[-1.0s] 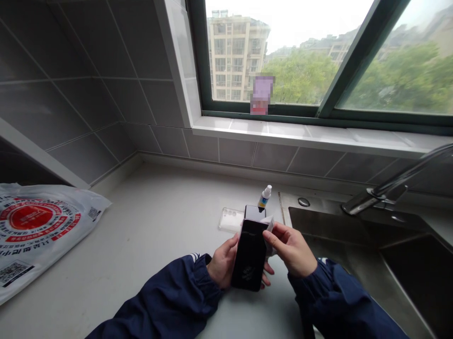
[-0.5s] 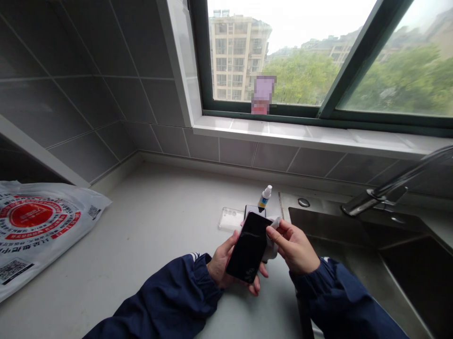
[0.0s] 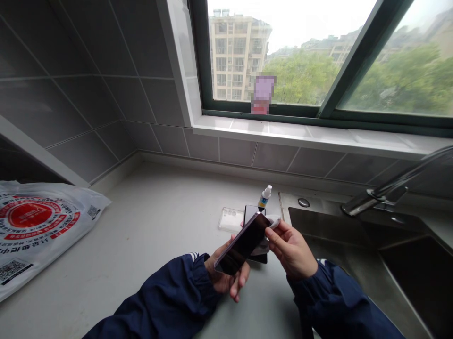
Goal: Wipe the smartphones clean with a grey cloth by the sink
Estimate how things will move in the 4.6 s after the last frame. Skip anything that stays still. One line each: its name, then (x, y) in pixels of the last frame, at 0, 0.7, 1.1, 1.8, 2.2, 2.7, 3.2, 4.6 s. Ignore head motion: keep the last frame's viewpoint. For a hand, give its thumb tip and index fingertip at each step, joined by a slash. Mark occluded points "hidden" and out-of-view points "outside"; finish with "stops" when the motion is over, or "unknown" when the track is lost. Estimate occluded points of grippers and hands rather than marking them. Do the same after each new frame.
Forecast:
lilac smartphone: (243, 245) (250, 270) (248, 264) (243, 251) (243, 250) (241, 249) (235, 238) (242, 256)
grey cleaning cloth: (268, 234) (263, 228) (279, 218) (246, 240) (246, 242) (243, 243) (237, 252) (246, 236)
left hand: (231, 233)/(243, 284) (253, 263)/(259, 259) (245, 241)/(264, 242) (228, 223)/(253, 226) (227, 224)/(255, 226) (229, 226)/(257, 229) (214, 218)/(251, 228) (226, 227)/(250, 222)
right hand: (266, 228)/(260, 219) (268, 227)/(260, 222) (287, 216)/(282, 209) (232, 292)/(228, 252) (232, 281)/(232, 241) (232, 282)/(230, 242) (226, 317)/(218, 271) (244, 260)/(247, 227)

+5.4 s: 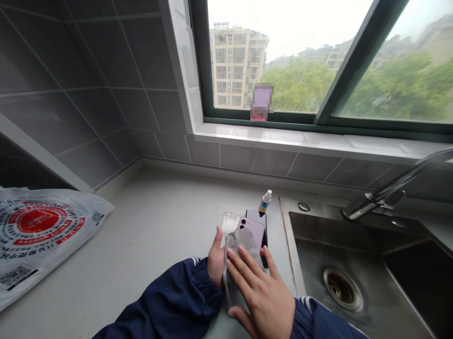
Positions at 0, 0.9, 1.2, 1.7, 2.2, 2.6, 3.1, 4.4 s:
grey cleaning cloth: (241, 264) (247, 252) (246, 253) (245, 261) (247, 260) (248, 262) (251, 256) (248, 262)
left hand: (224, 228)/(257, 234) (227, 234)/(253, 229) (226, 231)/(254, 230) (222, 228)/(250, 227) (224, 230)/(250, 226) (227, 233)/(253, 230) (224, 229)/(247, 224) (228, 235)/(248, 228)
right hand: (231, 306)/(227, 262) (237, 270)/(240, 236) (235, 284)/(236, 248) (243, 286)/(234, 279) (246, 284)/(238, 280) (242, 288)/(239, 272) (251, 282)/(242, 269) (241, 287)/(238, 270)

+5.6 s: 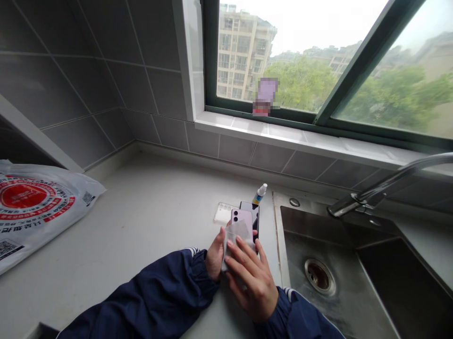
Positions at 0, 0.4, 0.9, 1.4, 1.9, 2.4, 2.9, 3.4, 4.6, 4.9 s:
grey cleaning cloth: (239, 246) (238, 249) (235, 248) (234, 247) (255, 245) (247, 247) (235, 250) (240, 253) (244, 254) (248, 252)
left hand: (225, 227)/(248, 226) (226, 232)/(240, 217) (222, 219)/(243, 216) (218, 217)/(243, 218) (218, 216)/(243, 216) (221, 218)/(244, 217) (220, 217)/(244, 217) (221, 218)/(245, 216) (220, 216)/(244, 216) (225, 220)/(249, 221)
right hand: (235, 271)/(226, 260) (235, 274)/(226, 272) (238, 266)/(227, 260) (246, 269)/(234, 263) (273, 245)/(267, 241) (249, 265)/(248, 266) (229, 288)/(219, 264) (236, 272)/(231, 259) (238, 280)/(235, 258) (244, 276)/(240, 254)

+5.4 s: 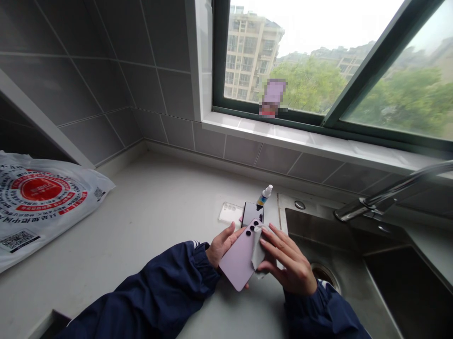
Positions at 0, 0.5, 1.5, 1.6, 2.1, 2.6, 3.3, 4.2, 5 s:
lilac smartphone: (243, 255) (245, 257) (245, 261) (245, 256) (245, 250) (242, 241) (247, 257) (249, 260) (253, 256)
grey cleaning cloth: (261, 251) (255, 255) (255, 252) (262, 247) (281, 241) (275, 238) (252, 242) (250, 250) (243, 260)
left hand: (235, 221)/(258, 224) (237, 223)/(262, 231) (239, 224)/(264, 228) (240, 226)/(265, 230) (242, 228)/(268, 249) (247, 237)/(249, 224) (241, 230)/(255, 228) (242, 235)/(257, 235) (241, 230)/(258, 232)
right hand: (261, 263)/(261, 240) (244, 282)/(241, 254) (263, 252)/(257, 233) (268, 250)/(263, 232) (289, 233)/(284, 229) (283, 235)/(278, 231) (254, 257)/(249, 237) (244, 267)/(243, 241) (237, 282)/(236, 251)

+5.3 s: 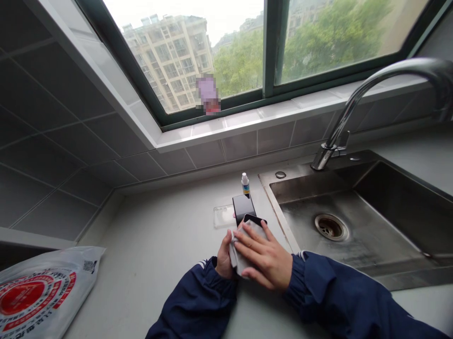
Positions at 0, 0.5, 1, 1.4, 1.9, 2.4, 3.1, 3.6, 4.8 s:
lilac smartphone: (251, 246) (250, 246) (249, 247) (250, 252) (249, 247) (242, 243) (239, 241) (241, 242) (248, 249)
grey cleaning cloth: (246, 248) (246, 258) (247, 248) (250, 244) (247, 251) (240, 271) (247, 261) (245, 248) (245, 260)
left hand: (231, 230)/(250, 221) (227, 227)/(249, 218) (228, 227)/(248, 219) (229, 228)/(252, 222) (229, 228)/(248, 220) (217, 224)/(246, 216) (216, 224)/(241, 213) (219, 225)/(239, 213) (227, 230)/(248, 223)
right hand: (244, 269)/(235, 243) (242, 282)/(232, 254) (246, 263)/(237, 241) (249, 254)/(240, 235) (247, 266)/(236, 244) (242, 296)/(229, 274) (250, 257)/(241, 244) (252, 255)/(244, 247) (251, 255)/(239, 242)

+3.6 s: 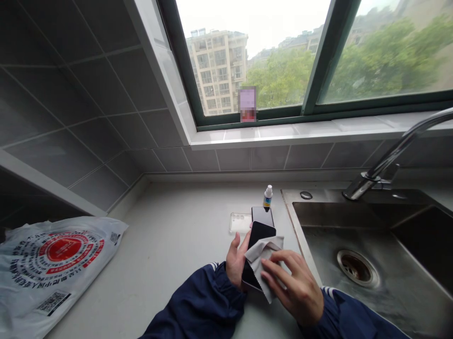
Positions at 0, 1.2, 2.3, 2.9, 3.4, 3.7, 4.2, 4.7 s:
lilac smartphone: (259, 255) (267, 265) (272, 274) (268, 272) (265, 267) (264, 263) (262, 257) (262, 258)
grey cleaning cloth: (263, 263) (263, 275) (272, 288) (268, 279) (260, 268) (260, 264) (252, 271) (255, 266)
left hand: (239, 231)/(260, 225) (248, 239)/(270, 238) (255, 242)/(283, 245) (254, 240)/(281, 247) (243, 234)/(271, 236) (241, 233)/(269, 233) (235, 231)/(265, 229) (237, 231)/(267, 230)
right hand: (270, 272)/(263, 262) (269, 272)/(260, 254) (279, 259)/(274, 257) (274, 266)/(261, 255) (266, 277)/(257, 250) (265, 280)/(256, 263) (262, 301)/(246, 270) (260, 289)/(248, 260)

